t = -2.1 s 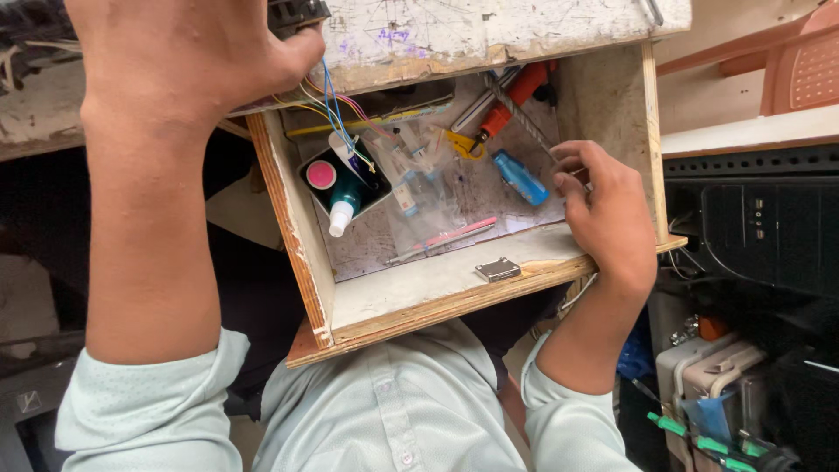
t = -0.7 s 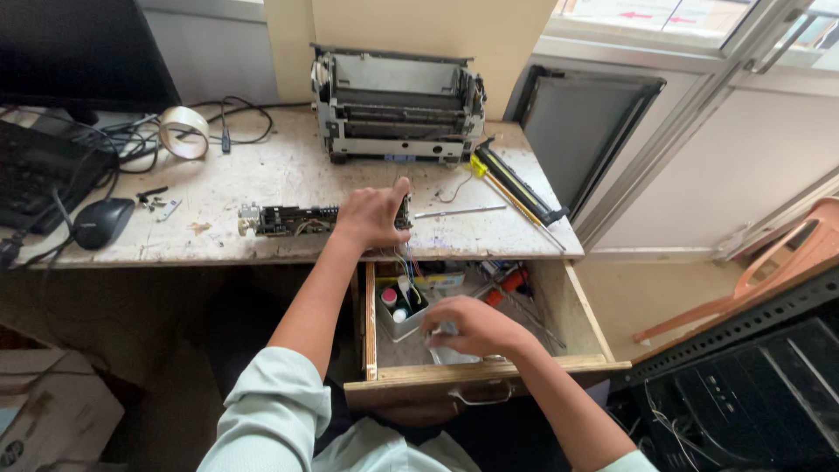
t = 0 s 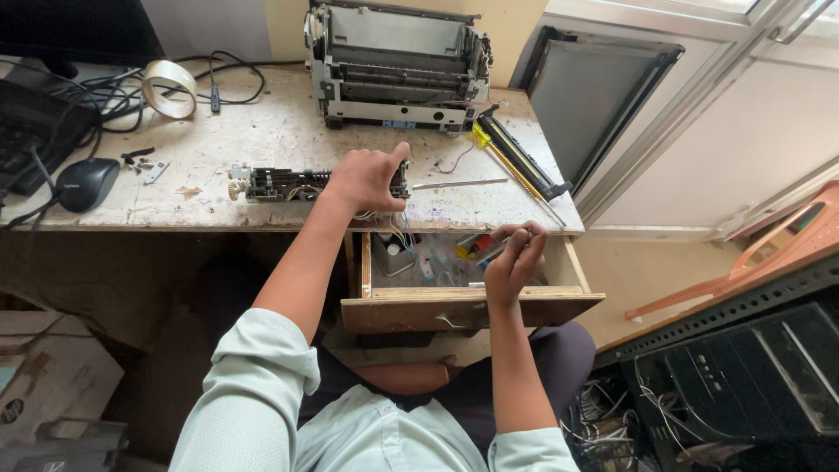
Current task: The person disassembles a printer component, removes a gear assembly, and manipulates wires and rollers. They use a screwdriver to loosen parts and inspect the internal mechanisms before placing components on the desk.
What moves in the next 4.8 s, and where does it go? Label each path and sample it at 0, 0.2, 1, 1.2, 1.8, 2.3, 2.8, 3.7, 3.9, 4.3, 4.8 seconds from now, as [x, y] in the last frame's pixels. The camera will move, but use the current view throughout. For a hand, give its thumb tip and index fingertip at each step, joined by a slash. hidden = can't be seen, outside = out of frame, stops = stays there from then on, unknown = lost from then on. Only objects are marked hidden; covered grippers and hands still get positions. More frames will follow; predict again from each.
printer fuser roller assembly with wires: [319, 185] [294, 164] [304, 178] [315, 187] [322, 187] stops
wooden desk drawer: [472, 286] [463, 276] [443, 266] stops
metal tweezers: [502, 245] [505, 236] [513, 206] [508, 208] [489, 180] [523, 138] [472, 150] [431, 186] stops
left hand: [399, 205]/[396, 158] [389, 159]/[372, 119] [395, 187]/[387, 145] [400, 216]/[396, 165] [409, 211]/[402, 172] [410, 209]/[401, 162] [412, 213]/[403, 171] stops
right hand: [523, 229]/[517, 230] [513, 206]/[507, 205] [461, 174]/[461, 172] [458, 172]/[459, 164] [507, 174]/[503, 179] [510, 179]/[516, 168] [470, 157]/[464, 151] [414, 186]/[425, 183] [414, 186]/[425, 184] [413, 182]/[424, 187] [417, 179]/[427, 186]

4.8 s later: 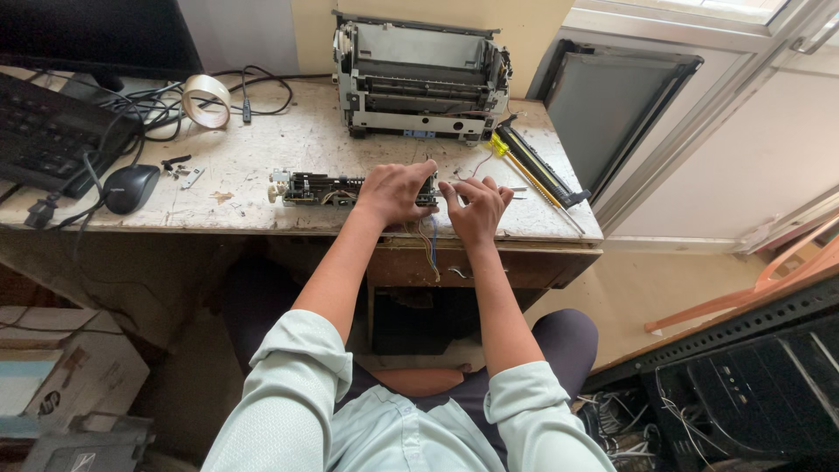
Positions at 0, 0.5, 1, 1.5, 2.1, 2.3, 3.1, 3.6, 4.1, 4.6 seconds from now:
printer fuser roller assembly with wires: [351, 190] [351, 190] [350, 191] [348, 191] [355, 106] [355, 116] [319, 170] [353, 165] [358, 165] [398, 181]
metal tweezers: [452, 193] [451, 192] [445, 194] [463, 180] [456, 195] [453, 195] [444, 199] [441, 203] [437, 201] [505, 208]
thin flat metal strip: [518, 189] [518, 189] [518, 189] [518, 189] [518, 189] [518, 189] [518, 189] [518, 189] [477, 165] [517, 192]
small metal end bracket: hidden hidden hidden hidden [370, 78] [335, 84] [251, 188] [287, 179] [289, 168] [328, 171]
left hand: [434, 213]/[423, 179] [433, 216]/[426, 176] [432, 217]/[424, 177] [431, 214]/[419, 176] [399, 113]/[360, 74] [355, 115]/[326, 69] [273, 209]/[246, 165] [286, 202]/[273, 151] [310, 186]/[297, 155] [343, 192]/[332, 147]
right hand: [440, 184]/[448, 191] [438, 187]/[444, 200] [442, 186]/[448, 201] [456, 174]/[459, 187] [439, 187]/[458, 184] [434, 196]/[443, 186] [451, 201]/[440, 192] [452, 203]/[441, 193] [436, 200]/[448, 204] [497, 209]/[509, 206]

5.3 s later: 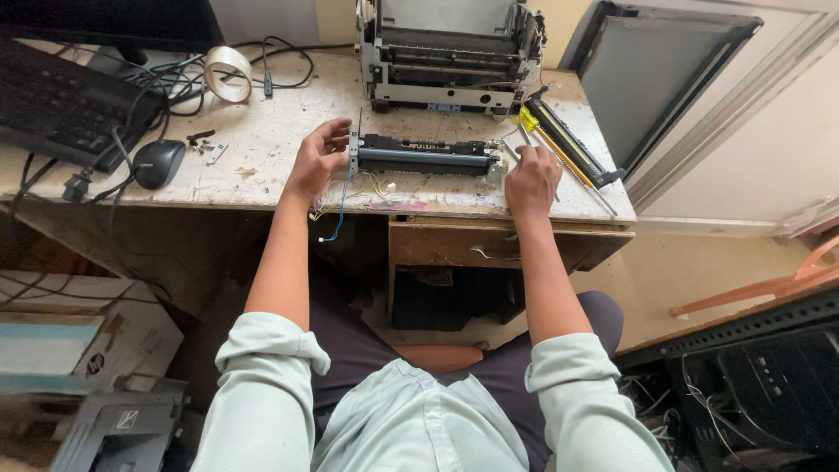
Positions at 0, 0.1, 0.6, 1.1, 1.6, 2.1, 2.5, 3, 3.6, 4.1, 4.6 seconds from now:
printer fuser roller assembly with wires: [426, 155] [425, 155] [424, 155] [423, 158] [421, 158] [428, 154] [427, 158] [432, 153] [381, 78] [351, 149] [342, 150]
metal tweezers: [513, 152] hidden hidden hidden hidden hidden hidden hidden hidden [526, 171] [526, 171]
small metal end bracket: [354, 147] [353, 146] [353, 143] [354, 144] [282, 129] [207, 151] stops
small curved black lever: hidden hidden hidden hidden [348, 151] [337, 148] [293, 148] [235, 149] stops
left hand: [345, 154]/[351, 120] [345, 142]/[353, 122] [354, 141]/[354, 123] [354, 131]/[354, 119] [285, 122]/[282, 113] [323, 154]/[318, 136] [275, 145]/[278, 144] [441, 180]/[436, 129] [394, 104]/[393, 75] [290, 153]/[336, 121] [285, 162]/[329, 131]
right hand: [516, 157]/[516, 150] [499, 155]/[507, 142] [473, 170]/[488, 144] [474, 168]/[490, 142] [474, 169]/[489, 143] [477, 168]/[492, 143] [476, 169]/[491, 143] [512, 152]/[508, 141] [535, 141]/[515, 139] [498, 152]/[497, 152] [406, 191]/[429, 172]

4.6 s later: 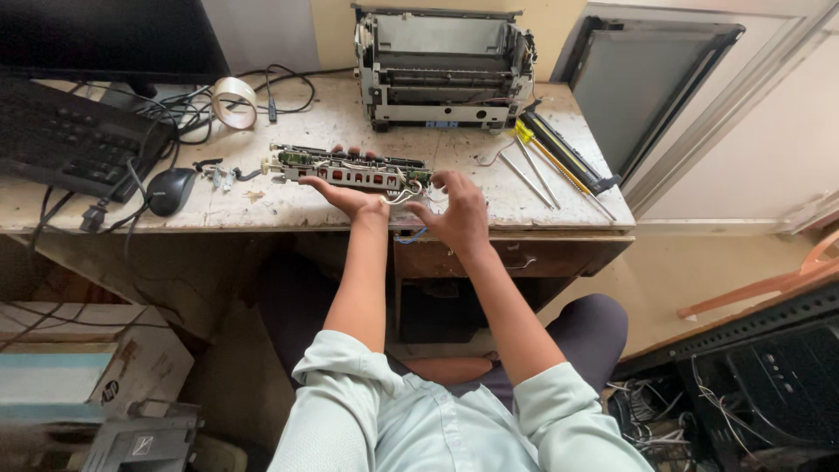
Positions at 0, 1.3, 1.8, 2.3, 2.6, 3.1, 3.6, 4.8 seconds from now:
right hand: [414, 206]/[435, 188] [424, 201]/[428, 200] [426, 200]/[428, 193] [423, 201]/[425, 195] [419, 203]/[421, 193] [416, 207]/[418, 203] [418, 209]/[419, 201] [409, 267]/[410, 261]

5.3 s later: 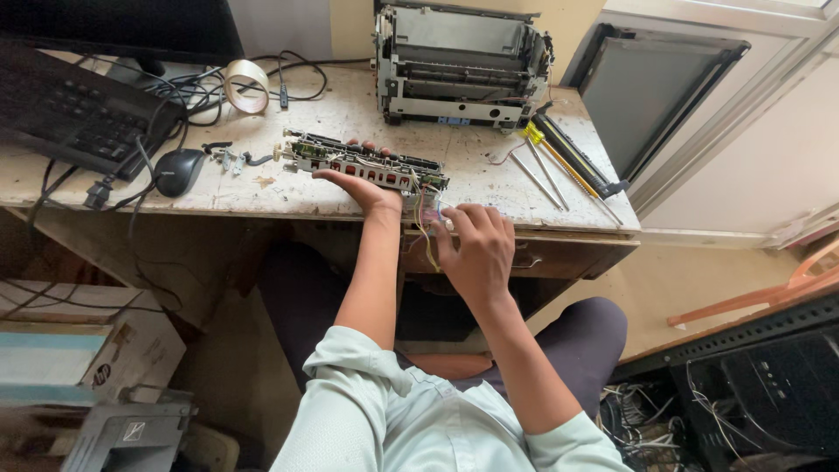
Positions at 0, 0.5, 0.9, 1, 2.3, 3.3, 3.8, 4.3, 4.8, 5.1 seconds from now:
right hand: [436, 226]/[445, 220] [418, 210]/[429, 209] [429, 206]/[430, 206] [433, 204]/[432, 203] [446, 228]/[460, 220] [454, 225]/[472, 230] [460, 223]/[477, 220] [441, 234]/[457, 225] [430, 192]/[428, 174] [492, 151]/[464, 137]

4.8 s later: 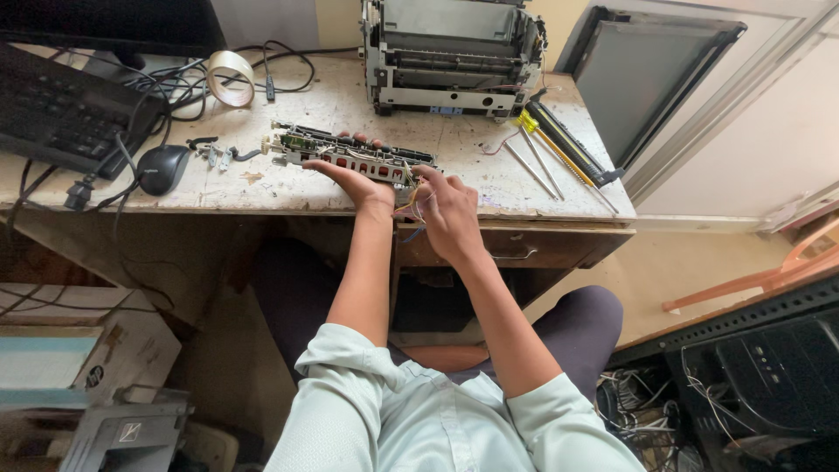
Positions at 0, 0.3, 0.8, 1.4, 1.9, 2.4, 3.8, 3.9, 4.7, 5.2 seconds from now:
right hand: [420, 187]/[418, 168] [484, 143]/[455, 130] [447, 162]/[451, 161] [433, 195]/[440, 180] [419, 203]/[414, 190] [416, 178]/[424, 172] [403, 147]/[408, 143] [398, 154]/[413, 148] [397, 155]/[406, 151] [390, 154]/[391, 144]

